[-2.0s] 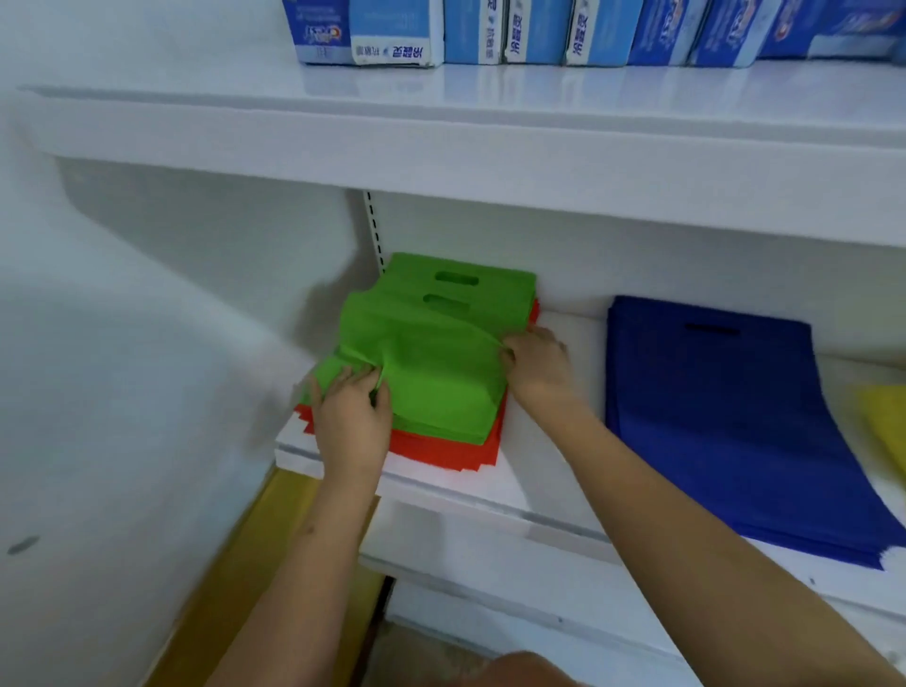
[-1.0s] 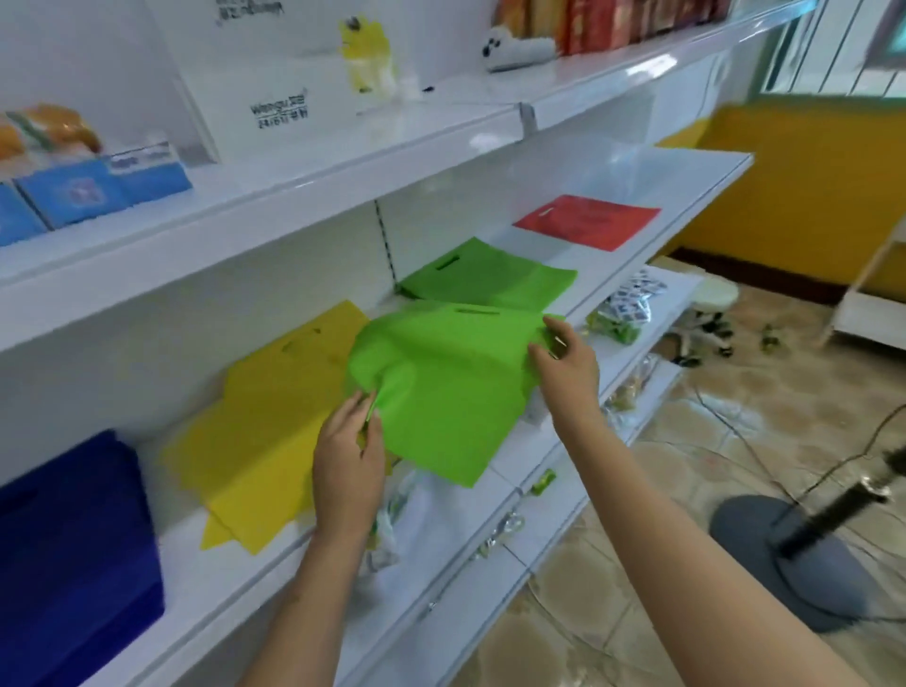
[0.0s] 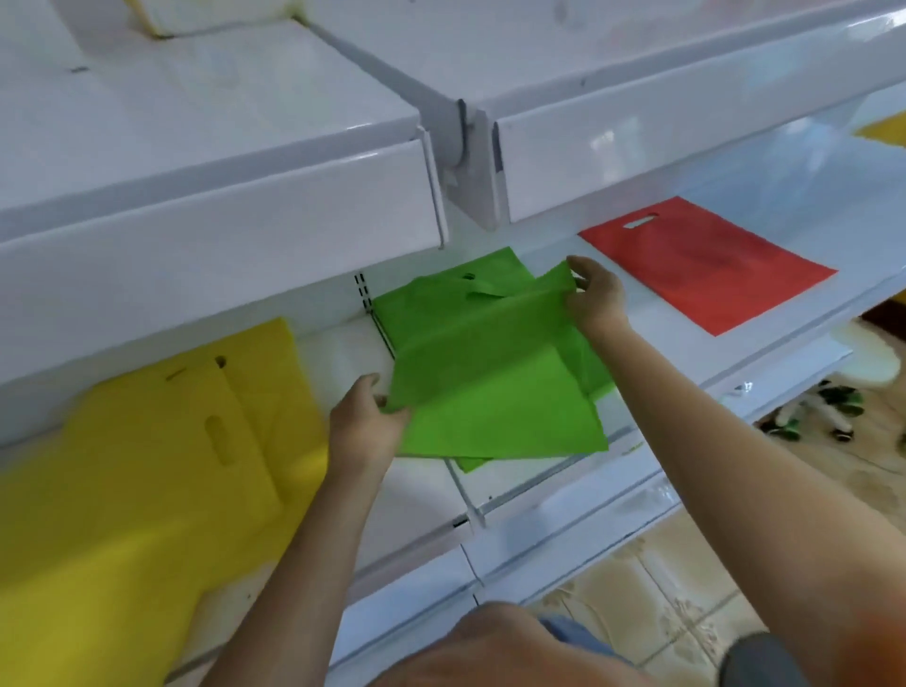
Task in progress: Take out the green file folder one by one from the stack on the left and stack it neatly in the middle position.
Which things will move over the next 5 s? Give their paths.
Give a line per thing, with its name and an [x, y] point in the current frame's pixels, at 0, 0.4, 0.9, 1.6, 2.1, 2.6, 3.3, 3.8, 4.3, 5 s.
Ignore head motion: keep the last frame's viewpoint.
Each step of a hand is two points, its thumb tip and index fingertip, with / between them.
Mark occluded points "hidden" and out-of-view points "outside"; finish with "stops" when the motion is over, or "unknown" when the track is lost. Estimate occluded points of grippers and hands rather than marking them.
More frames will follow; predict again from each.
green bag-style folder with handle slot: [495, 375] [485, 354] [472, 354] [471, 302] stops
green bag-style folder with handle slot: outside outside outside outside outside outside outside outside outside [405, 592]
left hand: [406, 408]/[376, 377] [445, 408]/[440, 387] [541, 414]/[461, 377] [440, 447]/[375, 420] outside outside outside outside outside [293, 642]/[309, 576]
right hand: [565, 293]/[568, 263] [525, 286]/[515, 255] [518, 304]/[517, 293] [393, 332]/[394, 283] outside outside outside outside outside [557, 567]/[552, 547]

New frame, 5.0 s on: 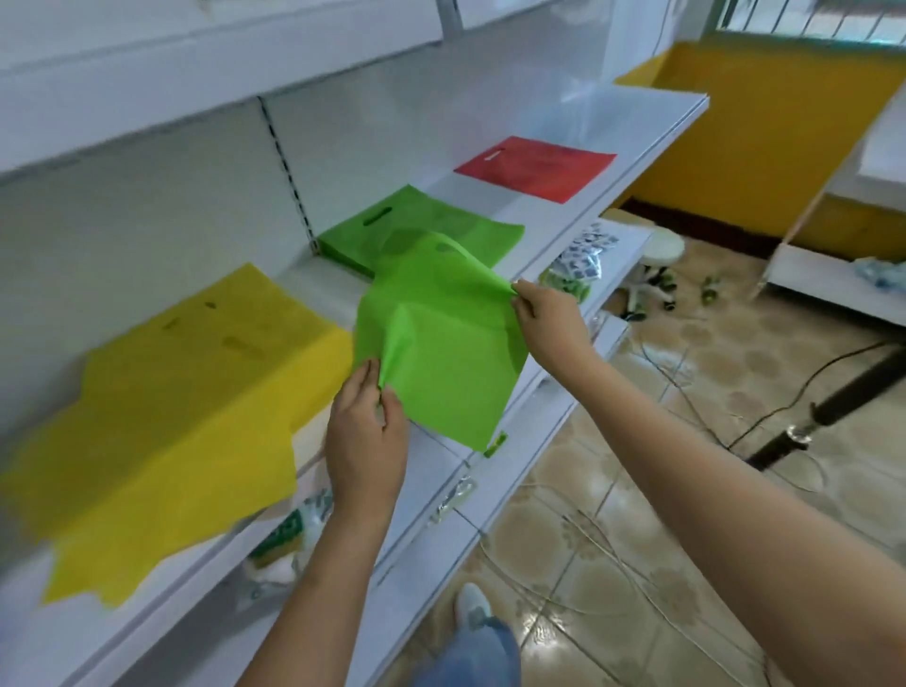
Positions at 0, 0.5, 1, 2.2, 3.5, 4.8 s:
green bag-style folder with handle slot: [442, 337] [459, 285] [434, 258] [406, 241] stops
left hand: [384, 386]/[374, 364] [435, 309]/[422, 305] [487, 296]/[421, 277] [316, 375]/[236, 398] unknown
right hand: [521, 301]/[514, 301] [500, 240]/[493, 229] [445, 216]/[432, 205] [213, 326]/[196, 298] outside outside

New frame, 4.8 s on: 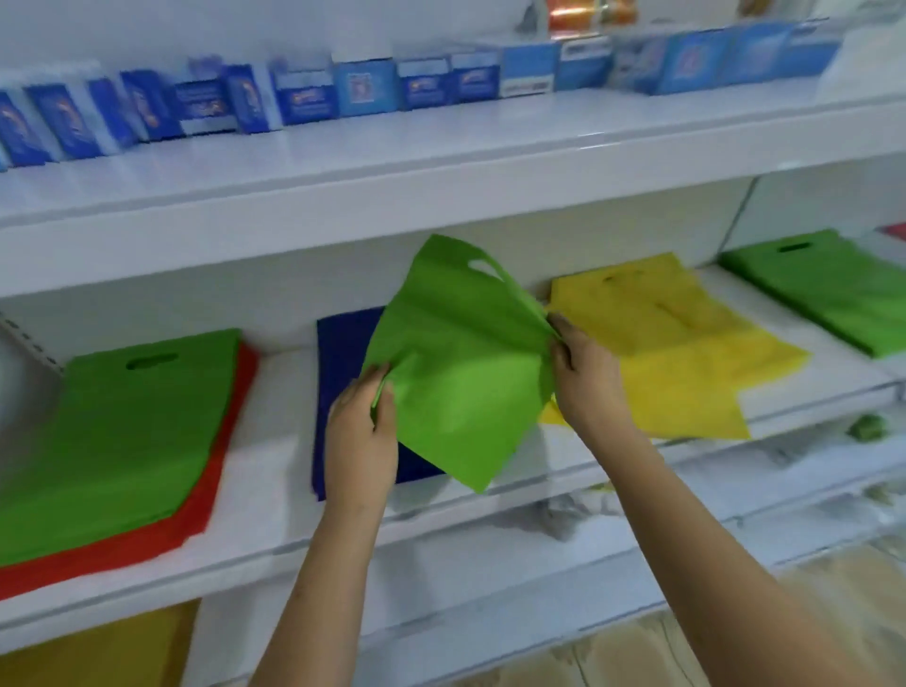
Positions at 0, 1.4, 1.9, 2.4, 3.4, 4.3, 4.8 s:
green bag-style folder with handle slot: [460, 361] [894, 307] [869, 291] [871, 293] hidden hidden hidden
left hand: [386, 386]/[389, 366] [880, 341]/[849, 315] outside/[870, 326] outside/[872, 314] [545, 504]/[480, 490] [89, 507]/[11, 515] [73, 502]/[76, 494]
right hand: [555, 342]/[549, 314] outside [861, 253]/[843, 235] [870, 262]/[862, 247] [452, 373]/[435, 335] [206, 402]/[218, 340] [209, 397]/[216, 404]

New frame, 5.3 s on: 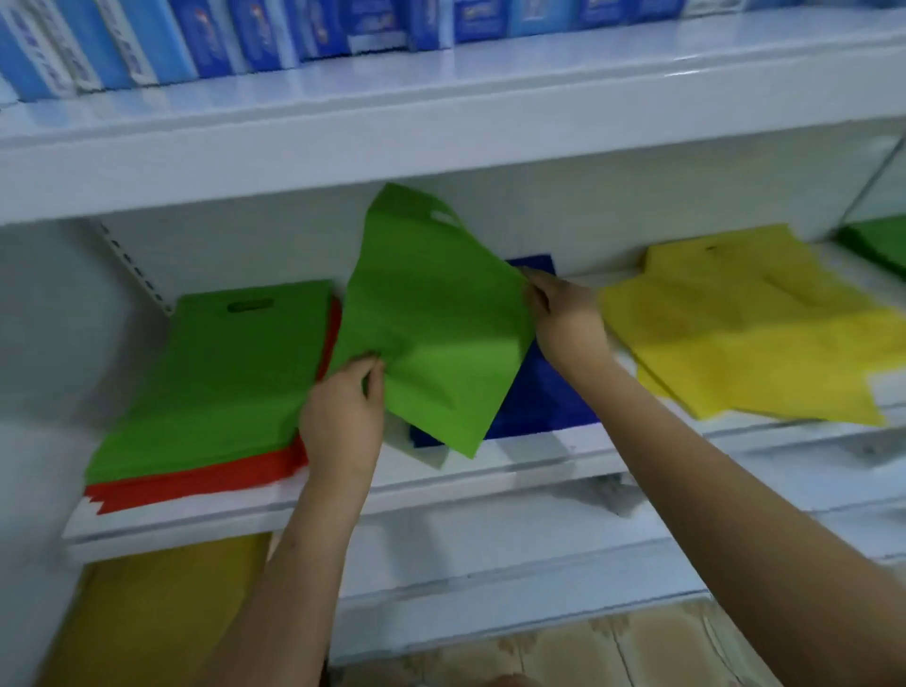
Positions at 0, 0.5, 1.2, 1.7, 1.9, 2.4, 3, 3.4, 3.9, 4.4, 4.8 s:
green bag-style folder with handle slot: [429, 323] outside outside outside outside outside outside stops
left hand: [375, 364]/[381, 358] outside outside outside outside outside outside outside outside/[857, 332] [590, 465]/[511, 453] [285, 482]/[221, 484]
right hand: [534, 286]/[517, 281] outside outside outside outside outside outside outside [777, 265]/[746, 233] [498, 325]/[475, 284] [294, 352]/[302, 315]

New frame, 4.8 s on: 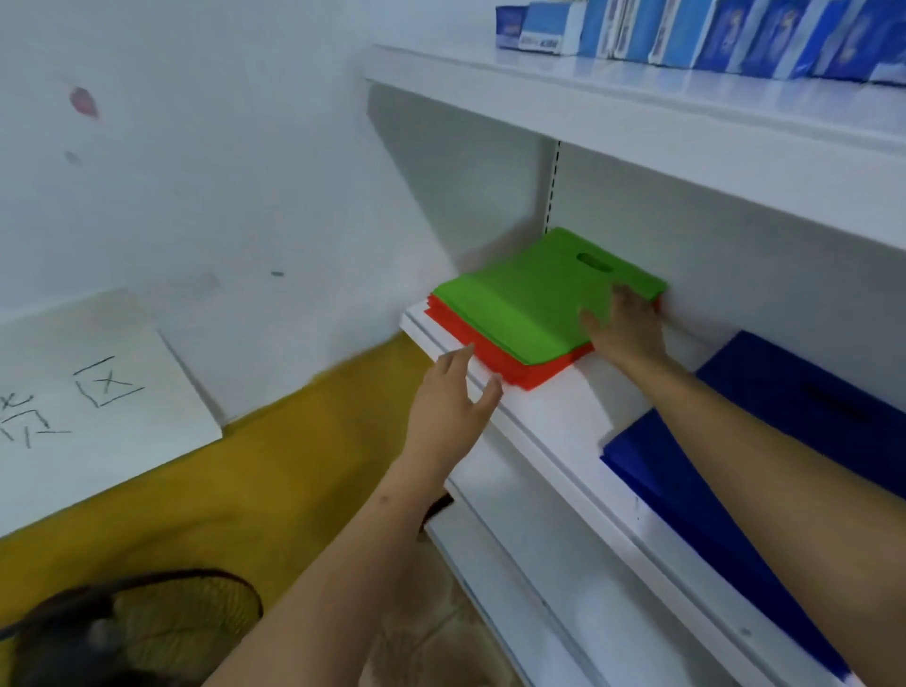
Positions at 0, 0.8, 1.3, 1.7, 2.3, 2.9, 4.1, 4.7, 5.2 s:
green bag-style folder with handle slot: [545, 295] [535, 318] [645, 355] outside hidden hidden hidden hidden hidden
left hand: [496, 374]/[470, 343] [482, 309]/[485, 292] [556, 333]/[570, 298] outside unknown
right hand: [579, 310]/[611, 291] [593, 309]/[601, 297] [768, 372]/[773, 359] unknown

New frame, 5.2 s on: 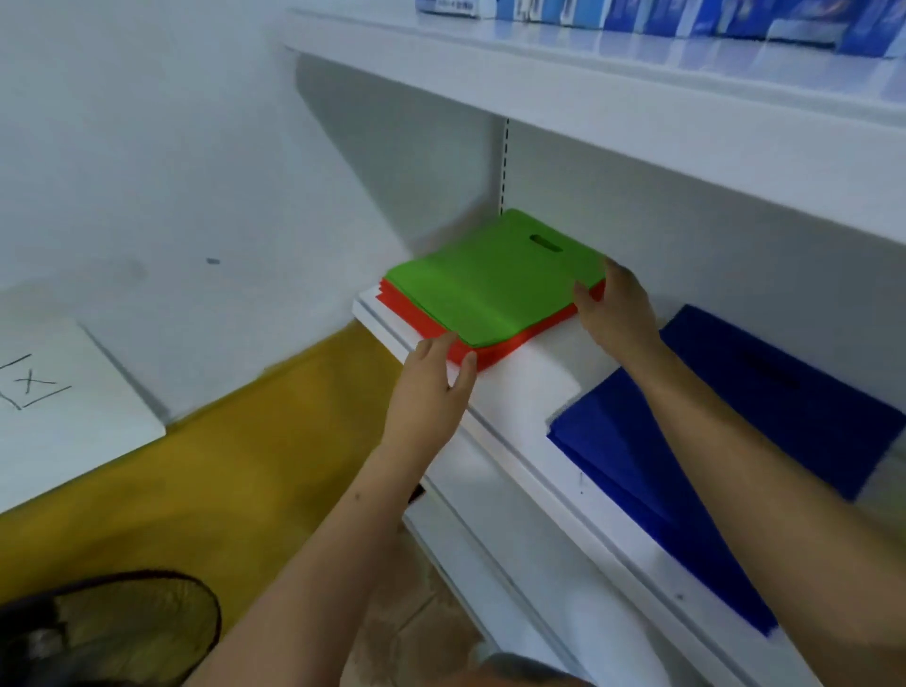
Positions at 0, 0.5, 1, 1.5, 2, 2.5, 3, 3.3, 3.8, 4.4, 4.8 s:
green bag-style folder with handle slot: [493, 278] [493, 278] [505, 261] outside hidden hidden hidden hidden hidden hidden hidden
left hand: [472, 352]/[455, 330] [446, 297]/[418, 268] [465, 259]/[474, 247] [864, 495]/[900, 461] unknown
right hand: [571, 283]/[581, 277] [552, 297]/[592, 269] [594, 296]/[601, 281] outside unknown

